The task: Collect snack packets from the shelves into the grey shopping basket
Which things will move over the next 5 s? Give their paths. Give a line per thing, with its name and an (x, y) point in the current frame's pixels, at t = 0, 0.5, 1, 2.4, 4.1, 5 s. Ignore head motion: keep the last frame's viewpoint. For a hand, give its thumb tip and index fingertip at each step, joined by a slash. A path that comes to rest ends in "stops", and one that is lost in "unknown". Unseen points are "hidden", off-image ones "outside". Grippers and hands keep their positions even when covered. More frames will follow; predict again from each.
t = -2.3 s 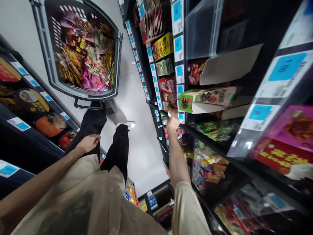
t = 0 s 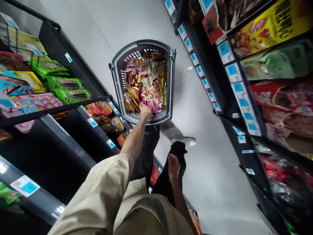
bunch of pink snack packets: (152, 105) (152, 105) (139, 146) hidden hidden hidden
right hand: (169, 157)/(169, 155) (174, 159)/(173, 158) (178, 183)/(177, 170) unknown

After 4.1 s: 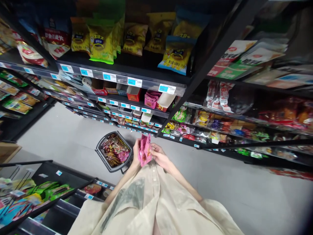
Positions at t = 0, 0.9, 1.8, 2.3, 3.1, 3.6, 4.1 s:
bunch of pink snack packets: (145, 150) (147, 153) (167, 162) (171, 163) (178, 162) (181, 155) (160, 123)
pink snack display box: (152, 99) (152, 99) (152, 99) (152, 99) (152, 98) (145, 99) (141, 121)
left hand: (149, 145)/(145, 141) (151, 159)/(146, 149) (165, 176)/(163, 171) (165, 176)/(171, 160) (156, 104)/(145, 95) (148, 108)/(138, 100) (143, 131)/(133, 123)
right hand: (150, 151)/(149, 147) (150, 165)/(150, 155) (159, 164)/(157, 159) (170, 174)/(165, 161) (177, 168)/(175, 159) (177, 160)/(180, 150) (156, 126)/(154, 120)

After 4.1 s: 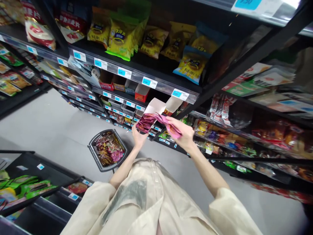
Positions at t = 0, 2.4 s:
pink snack display box: (147, 121) (149, 105)
left hand: (147, 131)/(138, 122) (137, 140)/(138, 136)
right hand: (167, 128)/(166, 122) (154, 106)/(158, 99)

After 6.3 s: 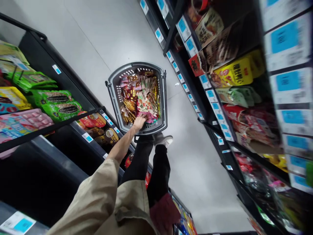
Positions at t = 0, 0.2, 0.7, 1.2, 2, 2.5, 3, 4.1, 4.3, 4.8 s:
bunch of pink snack packets: (148, 117) (142, 127) outside outside hidden hidden hidden outside outside hidden
left hand: (144, 121)/(148, 122) (138, 132)/(140, 134) unknown

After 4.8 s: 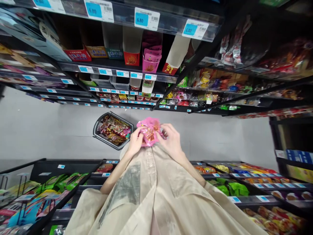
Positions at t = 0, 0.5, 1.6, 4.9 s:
bunch of pink snack packets: (146, 133) (139, 127) (153, 130) hidden
left hand: (142, 132)/(145, 129) (140, 129)/(141, 128) (150, 114)/(153, 116) (160, 65)/(148, 58)
right hand: (157, 132)/(156, 128) (143, 141)/(140, 128) (153, 131)/(149, 125) unknown

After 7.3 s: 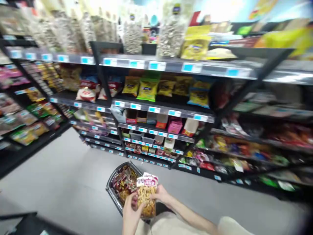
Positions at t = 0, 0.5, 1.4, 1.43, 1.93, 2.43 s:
yellow snack packets with white and purple tops: (147, 194) (186, 192) (214, 203) (213, 203) (221, 202) (210, 203)
left hand: (143, 201)/(137, 197) (182, 197)/(174, 187) (212, 204)/(204, 199) (213, 207)/(206, 202) (197, 198)/(185, 188) (207, 202)/(197, 197)
right hand: (150, 200)/(148, 193) (189, 200)/(184, 185) (211, 200)/(207, 195) (211, 200)/(207, 195) (222, 194)/(214, 192) (220, 193)/(209, 194)

